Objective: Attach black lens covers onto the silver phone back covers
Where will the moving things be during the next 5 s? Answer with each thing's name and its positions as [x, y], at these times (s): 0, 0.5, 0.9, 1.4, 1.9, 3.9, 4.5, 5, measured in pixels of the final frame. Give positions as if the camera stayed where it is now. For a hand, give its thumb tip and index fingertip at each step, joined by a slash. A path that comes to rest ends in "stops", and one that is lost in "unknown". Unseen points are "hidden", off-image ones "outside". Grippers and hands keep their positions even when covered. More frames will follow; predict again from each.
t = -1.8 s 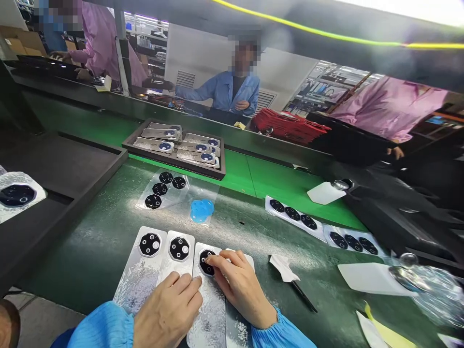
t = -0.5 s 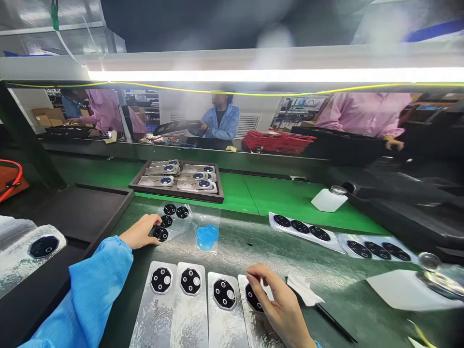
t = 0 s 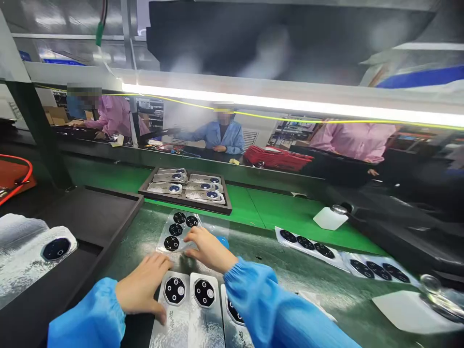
silver phone back cover: [170, 317] [171, 318] [167, 319] [163, 321] [160, 331] [228, 285] stops
black round lens cover: [171, 244] [171, 244] [171, 246] [169, 245] [167, 248] [261, 275] stops
left hand: [168, 315]/[175, 273] [170, 331]/[173, 282] [167, 329]/[166, 289] [157, 329]/[164, 293] [153, 339]/[165, 294] [224, 282]/[225, 263] stops
right hand: [186, 255]/[184, 246] [171, 242]/[175, 236] [171, 242]/[175, 236] [170, 246]/[172, 237] [173, 252]/[168, 240] [267, 287]/[264, 268] stops

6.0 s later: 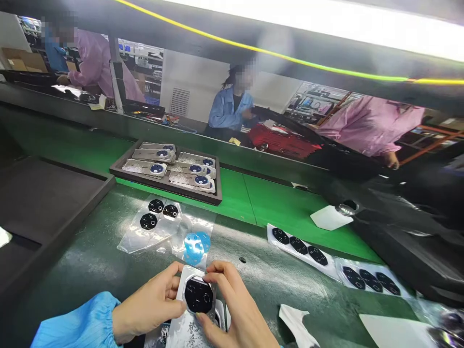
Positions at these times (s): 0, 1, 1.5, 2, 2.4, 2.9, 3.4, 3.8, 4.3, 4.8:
black round lens cover: [199, 295] [213, 289] [213, 289] [211, 290] [199, 297] [198, 297] [198, 297] [198, 296] [197, 294] [193, 294]
left hand: [186, 312]/[197, 284] [188, 310]/[196, 282] [186, 311]/[196, 281] [185, 310]/[196, 283] [185, 315]/[197, 285] [185, 314]/[197, 287] [186, 316]/[197, 287] [187, 312]/[199, 286] [189, 285]/[191, 289] [188, 285]/[181, 263]
right hand: [210, 313]/[203, 286] [222, 300]/[218, 278] [222, 301]/[218, 280] [220, 304]/[216, 281] [211, 314]/[204, 287] [211, 315]/[202, 286] [211, 315]/[203, 286] [210, 314]/[202, 288] [209, 313]/[202, 286] [195, 308]/[199, 282]

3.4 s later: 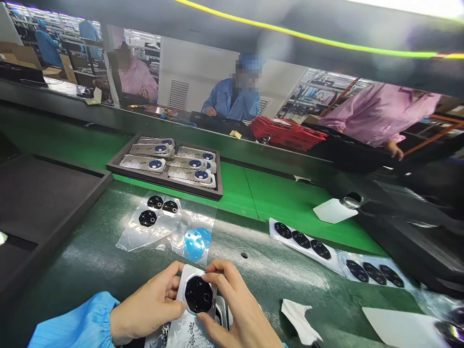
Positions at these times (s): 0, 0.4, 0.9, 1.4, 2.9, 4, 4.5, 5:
silver phone back cover: [190, 317] [190, 317] [188, 317] [183, 317] [179, 315] [176, 316] [185, 298] [182, 296]
black round lens cover: [199, 295] [199, 294] [197, 292] [193, 291] [188, 284] [188, 284] [189, 282] [186, 278]
left hand: [186, 314]/[198, 285] [187, 310]/[199, 283] [189, 282]/[192, 286] [188, 282]/[181, 260] [199, 305]/[198, 268] [197, 299]/[192, 257] unknown
right hand: [212, 312]/[203, 284] [210, 311]/[202, 286] [209, 310]/[202, 283] [195, 305]/[199, 280] [213, 279]/[202, 266] [210, 290]/[206, 272] [196, 300]/[187, 278] [196, 288]/[187, 274]

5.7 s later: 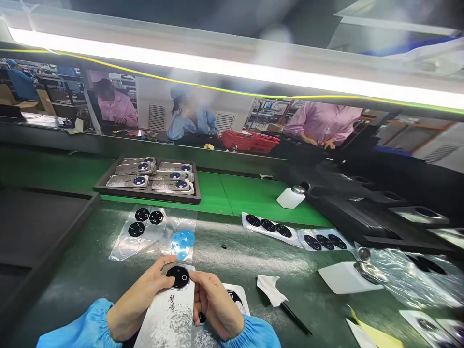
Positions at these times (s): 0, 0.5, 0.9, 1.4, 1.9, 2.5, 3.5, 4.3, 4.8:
silver phone back cover: [170, 312] [171, 310] [172, 309] [166, 306] stops
left hand: [177, 277]/[178, 258] [176, 273]/[178, 262] [182, 285]/[179, 254] [175, 294]/[174, 243] [172, 288]/[171, 241] [173, 289]/[175, 250] [174, 288]/[180, 257] [177, 282]/[184, 259] [179, 281]/[182, 254]
right hand: [187, 269]/[186, 289] [188, 267]/[187, 291] [186, 269]/[178, 282] [177, 284]/[172, 287] [177, 278]/[173, 288] [178, 279]/[175, 278] [185, 270]/[182, 287] [186, 266]/[182, 284] [187, 265]/[183, 283]

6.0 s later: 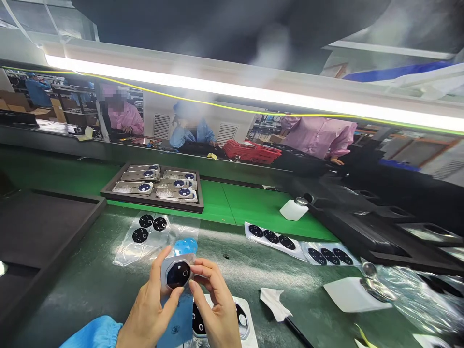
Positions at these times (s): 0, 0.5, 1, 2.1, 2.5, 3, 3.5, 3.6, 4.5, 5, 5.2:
silver phone back cover: [175, 301] [171, 300] [172, 302] [168, 314] [168, 308] [168, 308] [167, 313] [167, 313] [166, 315] [169, 311] [169, 311]
black round lens cover: [178, 275] [175, 275] [176, 277] [175, 278] [176, 274] [174, 274] [172, 274] [172, 274] [170, 276] [169, 272] [168, 272]
left hand: [183, 286]/[170, 248] [179, 286]/[165, 248] [172, 289]/[169, 254] [177, 291]/[184, 269] [173, 286]/[183, 266] [166, 284]/[180, 269] [164, 283]/[171, 270] [164, 283]/[171, 271] [161, 285]/[168, 275] [164, 282]/[164, 272] [164, 282]/[164, 271]
right hand: [194, 280]/[189, 270] [189, 280]/[185, 270] [184, 281]/[184, 273] [181, 286]/[187, 279] [184, 281]/[186, 275] [186, 280]/[182, 274] [181, 286]/[178, 275] [180, 287]/[178, 275] [180, 287]/[178, 280] [181, 283]/[176, 274] [180, 283]/[175, 272]

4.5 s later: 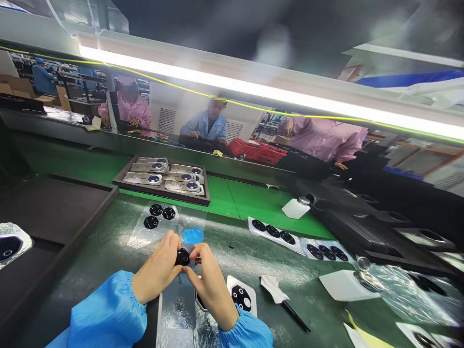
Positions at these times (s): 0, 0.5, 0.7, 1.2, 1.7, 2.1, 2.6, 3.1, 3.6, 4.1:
left hand: [173, 265]/[181, 255] [176, 262]/[178, 253] [176, 262]/[177, 252] [178, 262]/[177, 251] [177, 265]/[178, 255] [176, 265]/[178, 256] [177, 265]/[178, 255] [176, 266]/[181, 256] [177, 269]/[180, 257] [179, 275]/[181, 259]
right hand: [190, 267]/[190, 261] [192, 263]/[188, 255] [191, 263]/[187, 254] [189, 262]/[185, 253] [188, 263]/[187, 258] [188, 265]/[189, 260] [191, 263]/[192, 253] [190, 261]/[176, 248] [195, 270]/[176, 253] [192, 273]/[179, 258]

